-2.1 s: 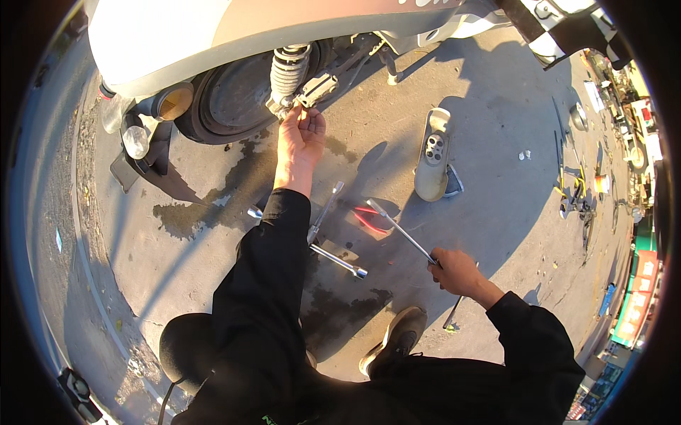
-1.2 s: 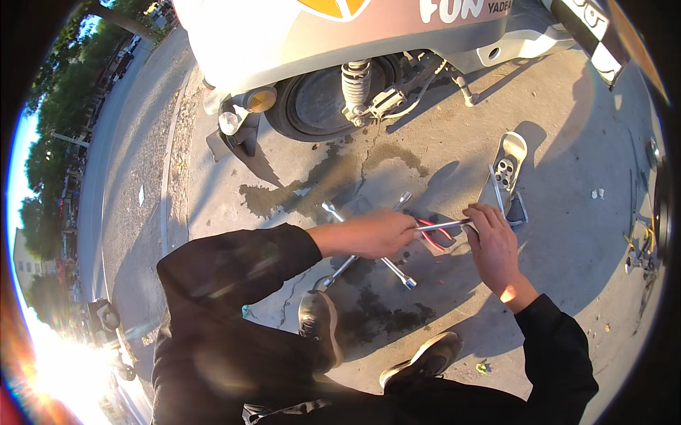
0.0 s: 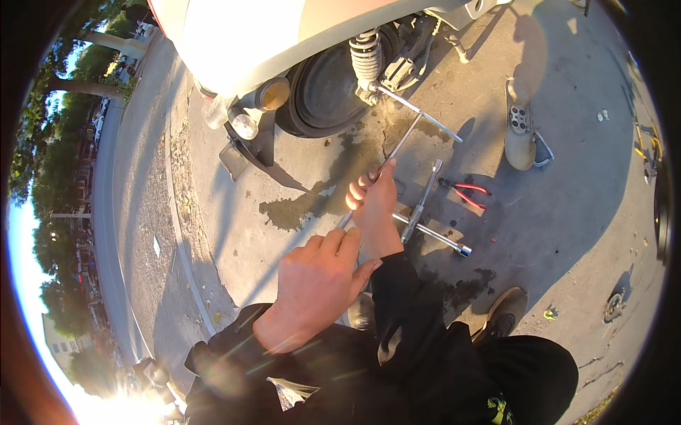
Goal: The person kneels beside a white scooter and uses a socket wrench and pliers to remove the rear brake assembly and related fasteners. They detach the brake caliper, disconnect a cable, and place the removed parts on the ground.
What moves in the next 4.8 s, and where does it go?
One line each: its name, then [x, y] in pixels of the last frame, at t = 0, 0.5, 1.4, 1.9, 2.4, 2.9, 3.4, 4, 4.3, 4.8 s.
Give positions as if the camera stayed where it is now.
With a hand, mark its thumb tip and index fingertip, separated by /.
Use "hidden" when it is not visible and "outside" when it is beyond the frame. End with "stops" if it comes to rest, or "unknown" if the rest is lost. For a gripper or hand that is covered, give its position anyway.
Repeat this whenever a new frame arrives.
T-handle socket wrench: [389, 158] [478, 185] [423, 209] stops
left hand: [368, 265]/[353, 235] [371, 276]/[358, 243] [377, 232]/[360, 202] [369, 209]/[355, 184] [369, 118]/[362, 108] [382, 121]/[364, 107] [387, 120]/[369, 106] [375, 108]/[370, 107] [368, 106]/[370, 105] [368, 108]/[368, 107]
right hand: [406, 167]/[382, 182] [472, 206]/[472, 213] [361, 107]/[393, 86] [364, 111]/[393, 88] [376, 112]/[388, 88] [387, 97]/[386, 86] [385, 96]/[386, 88] [381, 96]/[384, 88] [385, 99]/[387, 87] [388, 95]/[389, 83]

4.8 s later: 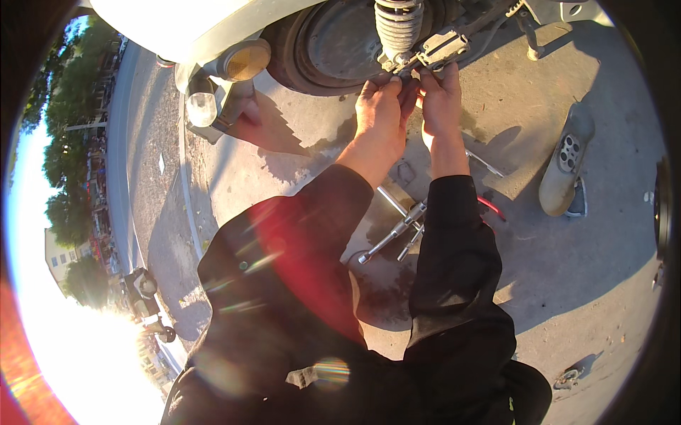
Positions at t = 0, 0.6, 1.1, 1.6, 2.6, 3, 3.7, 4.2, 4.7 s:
chrome cross lug wrench: [411, 219] [411, 219] [411, 219] [411, 219] [411, 219] [411, 219] [411, 219] [407, 218] [370, 231]
small metal fastener: hidden hidden [438, 104] hidden hidden hidden hidden [607, 230] hidden
left hand: [394, 77]/[395, 75] [380, 84]/[391, 84] [366, 103]/[370, 103] [402, 77]/[402, 73] [408, 67]/[411, 67] [413, 79]/[408, 68] [406, 88]/[405, 70] [412, 219]/[407, 203] [378, 228]/[366, 219]
right hand: [425, 68]/[430, 53] [392, 77]/[409, 73] [443, 104]/[453, 100] [551, 174]/[565, 171] [448, 64]/[451, 51] [439, 66]/[440, 54] [440, 76]/[431, 67] [607, 234]/[609, 228] [589, 190]/[598, 173]

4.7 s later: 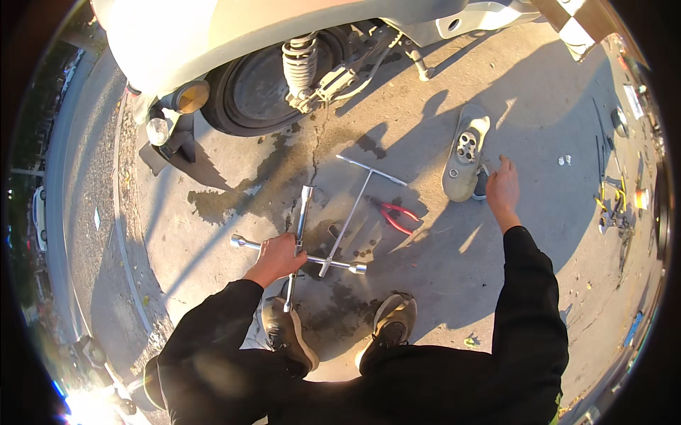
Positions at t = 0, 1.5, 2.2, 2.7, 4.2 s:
T-handle socket wrench: [349, 218] [332, 238] [328, 246] [370, 259] hidden
chrome cross lug wrench: [297, 255] [249, 305] [240, 336] [289, 353] hidden
left hand: [304, 253]/[292, 247] [254, 315]/[249, 305] [262, 342]/[258, 329] [301, 362]/[296, 353] unknown
right hand: [494, 173]/[500, 156] [390, 223]/[399, 217] [353, 235]/[356, 232] [393, 287]/[396, 285] outside

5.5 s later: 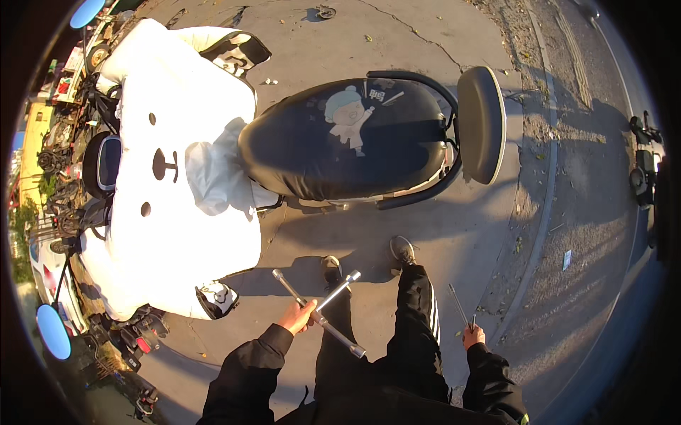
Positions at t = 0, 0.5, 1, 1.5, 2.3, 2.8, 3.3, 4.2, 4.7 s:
T-handle socket wrench: [461, 306] [433, 289] [421, 244] [361, 226] [370, 223] [376, 225] [381, 222] [386, 227] [388, 227]
chrome cross lug wrench: [314, 312] [366, 274] [390, 258] stops
left hand: [315, 301]/[313, 317] [372, 266]/[360, 271] [383, 253]/[380, 246] [369, 197]/[370, 193] [368, 190]/[384, 176] [370, 194]/[386, 179] [405, 253]/[393, 253] [389, 213]/[386, 225] [390, 204]/[389, 217]
right hand: [465, 327]/[466, 332] [429, 307]/[425, 301] [414, 259]/[411, 252] [361, 249]/[354, 243] [368, 248]/[365, 243] [375, 244]/[371, 239] [380, 239]/[377, 233] [398, 252]/[381, 246] [373, 258]/[374, 252]

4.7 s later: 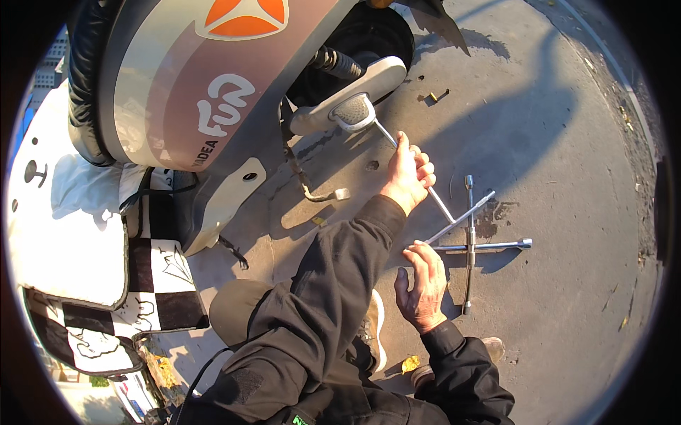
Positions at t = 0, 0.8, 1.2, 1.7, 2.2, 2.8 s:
left hand: [398, 133]/[411, 155] [399, 126]/[406, 150] [389, 118]/[397, 135] [388, 115]/[392, 132] [382, 110]/[389, 121] [384, 108]/[393, 121]
right hand: [418, 257]/[413, 243] [462, 225]/[433, 226] [480, 239]/[432, 253] [470, 236]/[432, 253] [467, 244]/[423, 254] [437, 228]/[423, 223]

